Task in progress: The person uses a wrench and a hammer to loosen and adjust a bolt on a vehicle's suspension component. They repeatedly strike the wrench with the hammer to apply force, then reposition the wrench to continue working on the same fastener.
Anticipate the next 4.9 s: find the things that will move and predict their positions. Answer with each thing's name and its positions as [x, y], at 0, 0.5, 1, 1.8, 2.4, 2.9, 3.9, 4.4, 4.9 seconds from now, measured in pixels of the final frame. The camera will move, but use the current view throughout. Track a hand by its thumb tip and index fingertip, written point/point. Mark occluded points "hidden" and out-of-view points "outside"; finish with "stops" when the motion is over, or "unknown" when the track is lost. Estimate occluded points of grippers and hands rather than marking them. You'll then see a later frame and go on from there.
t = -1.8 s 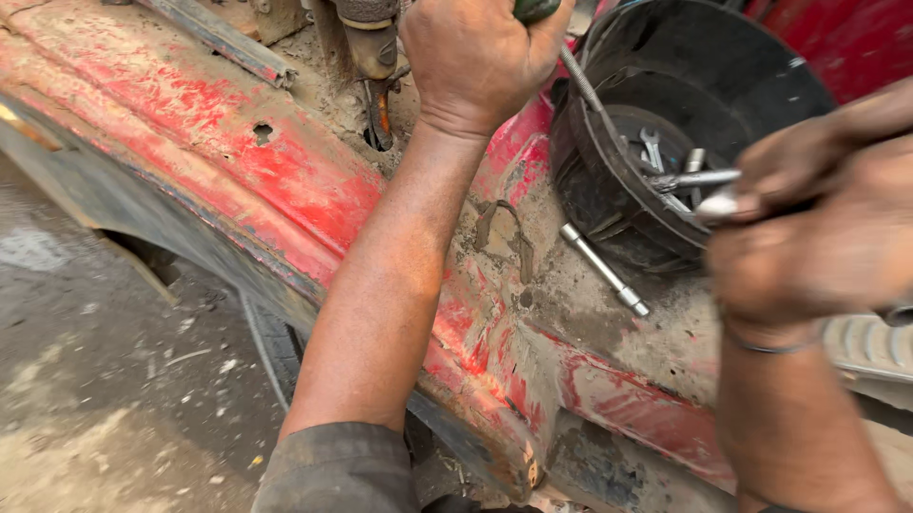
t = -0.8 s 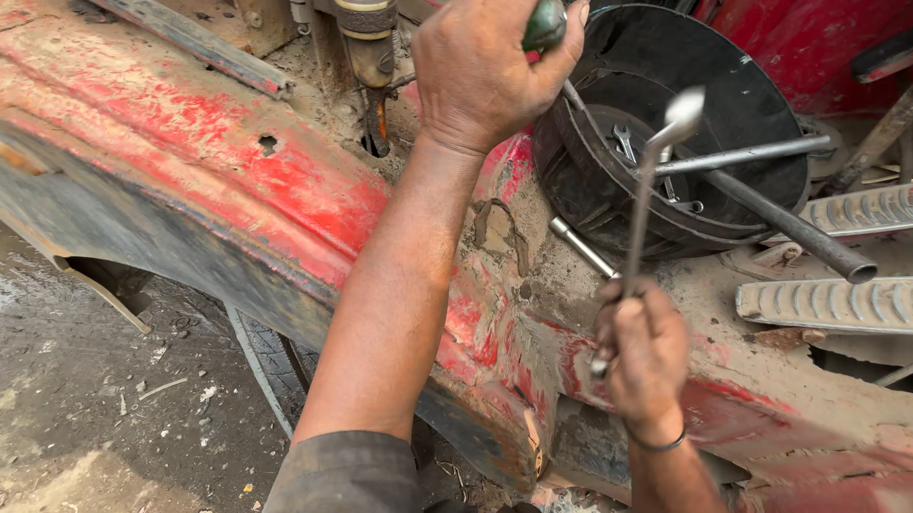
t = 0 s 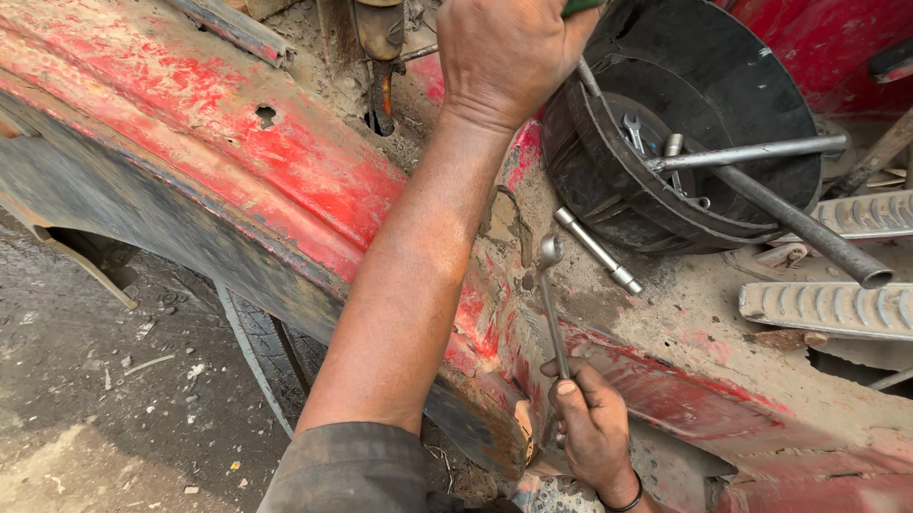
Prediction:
large offset ring spanner: [553, 331] [671, 101] [749, 163] [776, 128] hidden hidden hidden hidden [842, 210]
green-handled screwdriver: [578, 7] hidden hidden outside [571, 6] [571, 11] hidden hidden [559, 6]
right hand: [566, 378]/[551, 368] [661, 151]/[644, 137] [794, 86]/[744, 55] [803, 159]/[737, 118] [909, 143]/[835, 109] outside/[899, 266] outside/[830, 156] [902, 160]/[830, 173] [827, 178]/[774, 192]

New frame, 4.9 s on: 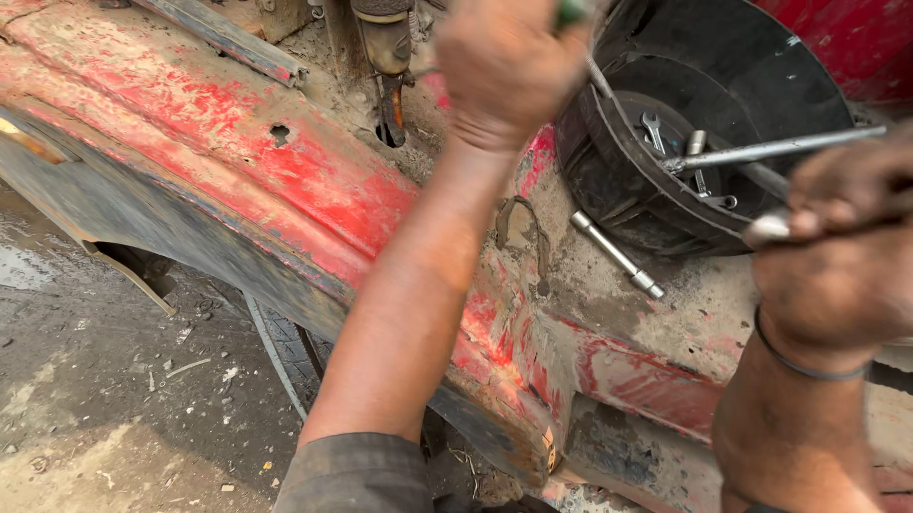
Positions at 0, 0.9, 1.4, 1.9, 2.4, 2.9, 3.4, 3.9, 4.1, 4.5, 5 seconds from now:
large offset ring spanner: [885, 211] [606, 223] [589, 213] [551, 225] [551, 241] [546, 241] [542, 241] [784, 142] [573, 102] [871, 214] [875, 237]
green-handled screwdriver: [571, 11] [569, 29] [550, 30] [535, 17] [523, 7] [506, 3] [498, 2] outside outside [505, 5] [505, 7]
left hand: [618, 6]/[595, 0] [620, 20]/[571, 10] [587, 22]/outside outside outside outside outside outside unknown
right hand: [867, 177]/[807, 193] [595, 268]/[588, 289] [580, 262]/[568, 281] [554, 267]/[547, 282] [553, 277]/[541, 287] [548, 280]/[535, 285] [546, 282]/[533, 285] [726, 194]/[686, 179] [612, 126]/[576, 151] outside/[881, 210] outside/[841, 227]

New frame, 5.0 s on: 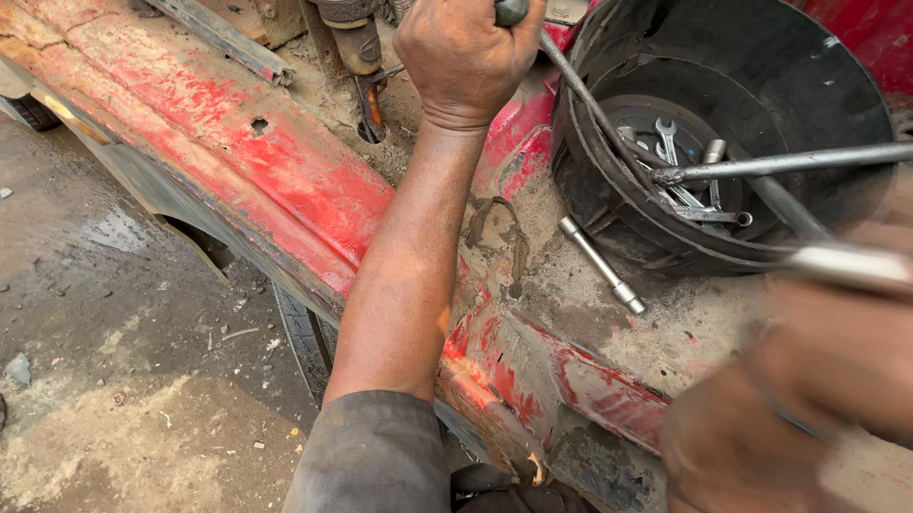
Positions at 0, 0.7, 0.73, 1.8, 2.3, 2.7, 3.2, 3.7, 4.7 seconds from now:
large offset ring spanner: [870, 268] [767, 150] [744, 154] [651, 183] [636, 196] [724, 152] [766, 213] [812, 281] [649, 208]
green-handled screwdriver: [509, 11] [531, 33] [532, 32] [535, 23] [522, 17] [516, 20] [521, 19] [586, 59] [522, 25]
left hand: outside/[502, 9] outside outside outside outside outside/[506, 0] outside/[512, 18] [596, 5]/[567, 30] outside/[513, 4]
right hand: outside/[833, 255] [701, 225]/[665, 232] [690, 223]/[656, 231] [609, 258]/[586, 263] [601, 271]/[579, 276] [643, 209]/[614, 213] outside/[825, 310] [792, 293]/[745, 288] [612, 281]/[587, 280]

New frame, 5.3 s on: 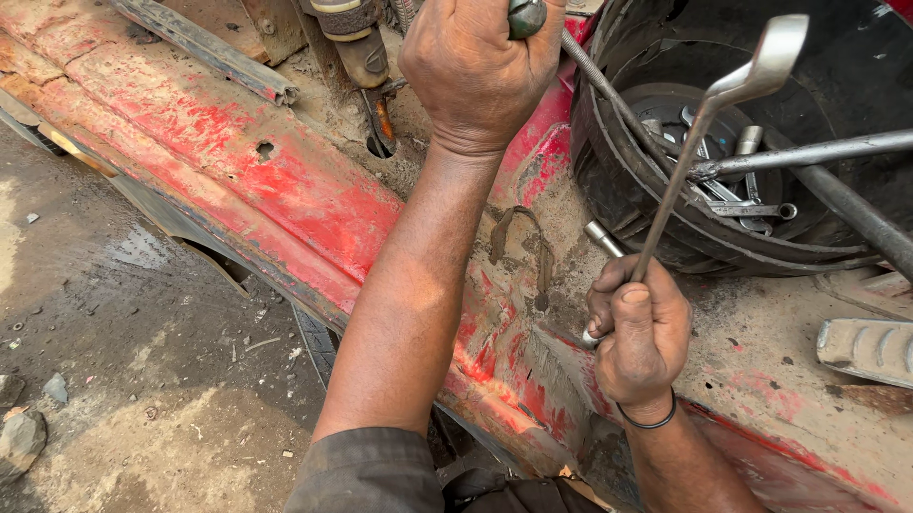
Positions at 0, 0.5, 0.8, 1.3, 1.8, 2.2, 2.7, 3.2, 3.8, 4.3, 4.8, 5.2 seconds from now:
large offset ring spanner: [665, 211] [785, 180] [773, 276] [729, 258] [587, 249] [565, 267] [568, 270] [550, 268] [545, 275] [547, 276] [552, 298] [557, 276]
green-handled screwdriver: [525, 17] [540, 21] [536, 16] [538, 18] [590, 56] [594, 50] [601, 147] [482, 141] [518, 236] [581, 186] stops
left hand: outside/[513, 1] outside/[526, 14] outside/[525, 3] outside [623, 3]/[583, 26] [634, 20]/[590, 29] [636, 169]/[600, 152] [490, 123]/[478, 110] [471, 151]/[457, 125] [713, 204]/[704, 198] [660, 228]/[669, 233] [720, 217]/[726, 211]
right hand: [637, 292]/[605, 287] [699, 221]/[671, 215] [905, 202]/[816, 219] [732, 288]/[688, 275] [607, 302]/[612, 279] [591, 310]/[594, 275] [589, 336]/[589, 295] [563, 351]/[567, 310] [535, 349]/[552, 310] [534, 350]/[551, 309] [533, 354]/[549, 311] [553, 345]/[568, 306]

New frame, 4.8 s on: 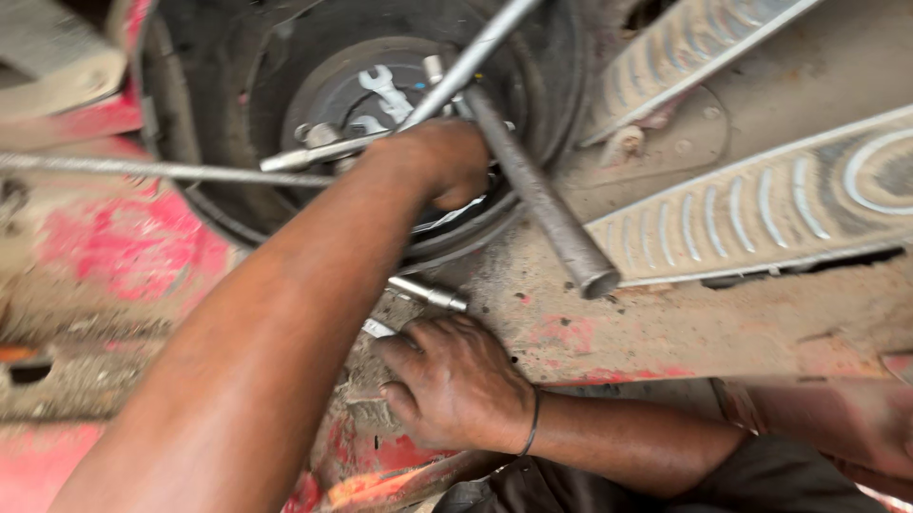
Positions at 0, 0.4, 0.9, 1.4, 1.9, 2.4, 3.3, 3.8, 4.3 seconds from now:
large offset ring spanner: [378, 329] [373, 302] [368, 274] [369, 209] [176, 231] [270, 216] [315, 273] [286, 301] [52, 373]
left hand: [445, 184]/[465, 176] [498, 131]/[503, 119] unknown
right hand: [392, 394]/[381, 344] [409, 368]/[401, 323] [418, 329]/[411, 300] [437, 291]/[432, 250] [208, 331]/[174, 311] [202, 296]/[148, 290] [179, 336]/[158, 359] [160, 361]/[124, 353] [56, 335]/[56, 352]

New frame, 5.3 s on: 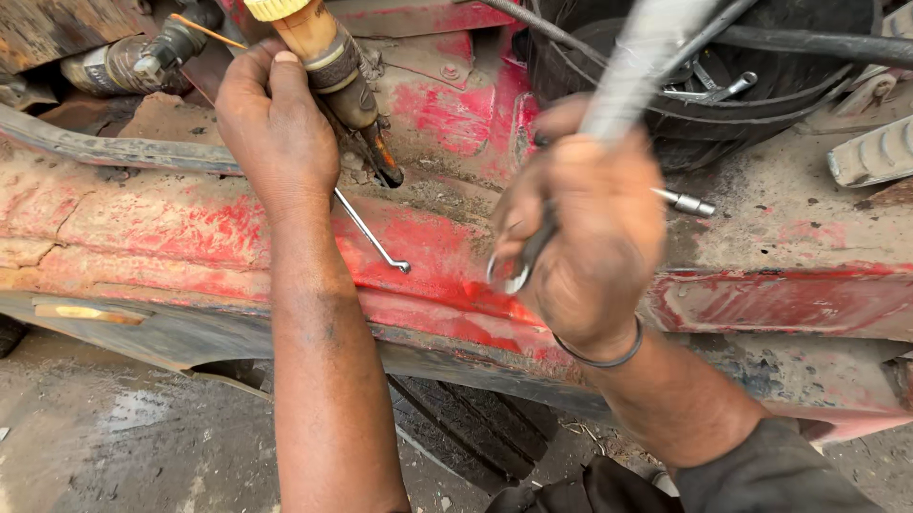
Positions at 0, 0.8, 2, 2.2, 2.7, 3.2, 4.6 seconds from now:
large offset ring spanner: [606, 121] [469, 123] [438, 101] [438, 101] hidden hidden hidden
small slim ring spanner: [342, 200] [323, 183] [377, 150] [386, 150] [388, 141] [393, 136] [456, 116]
left hand: [282, 55]/[289, 46] [192, 47]/[205, 40] [310, 159]/[281, 151] [323, 161]/[276, 140] [356, 158]/[314, 117] [349, 159]/[320, 132] [373, 124]/[361, 145]
right hand: [527, 155]/[503, 153] [502, 162]/[509, 144] [402, 160]/[408, 160] [411, 147]/[396, 145] [415, 139]/[415, 141] [420, 133]/[412, 130] [448, 74]/[459, 96]

